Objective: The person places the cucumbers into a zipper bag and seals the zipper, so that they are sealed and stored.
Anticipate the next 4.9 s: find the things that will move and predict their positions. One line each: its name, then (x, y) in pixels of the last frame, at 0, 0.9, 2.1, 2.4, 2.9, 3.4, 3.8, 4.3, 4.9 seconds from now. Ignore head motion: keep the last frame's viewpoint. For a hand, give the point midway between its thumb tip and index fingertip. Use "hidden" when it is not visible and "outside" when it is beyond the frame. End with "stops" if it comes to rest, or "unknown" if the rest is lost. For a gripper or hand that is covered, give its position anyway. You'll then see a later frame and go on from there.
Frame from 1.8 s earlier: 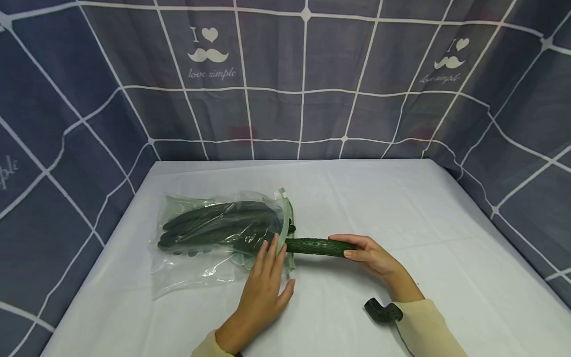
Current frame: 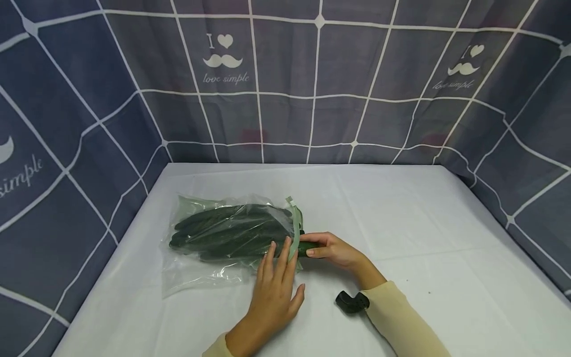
long dark green cucumber: (261, 250) (240, 254) (225, 259) (246, 258) stops
left hand: (299, 272) (300, 272) (299, 268) (305, 271) (313, 281) (315, 284) (304, 235) (296, 185) (298, 195)
right hand: (299, 250) (276, 253) (275, 265) (302, 252) (316, 218) (308, 190) (306, 191) (301, 198) (301, 201)

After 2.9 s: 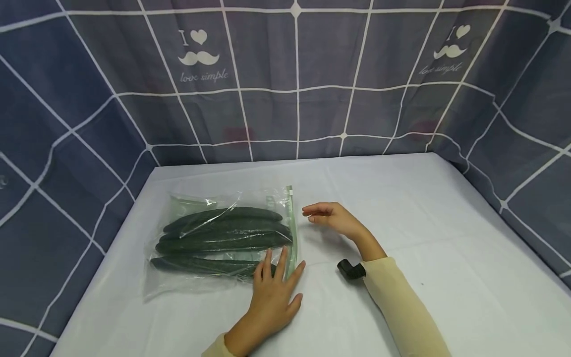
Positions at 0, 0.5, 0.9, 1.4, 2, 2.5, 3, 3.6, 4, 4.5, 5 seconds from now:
left hand: (302, 281) (304, 284) (290, 234) (283, 183) (286, 193) (285, 189) (284, 186) (283, 186) (285, 184) (283, 183) (279, 180)
right hand: (304, 216) (295, 187) (294, 188) (289, 196) (289, 199) (289, 205) (288, 216) (289, 227) (291, 232) (294, 241) (296, 262)

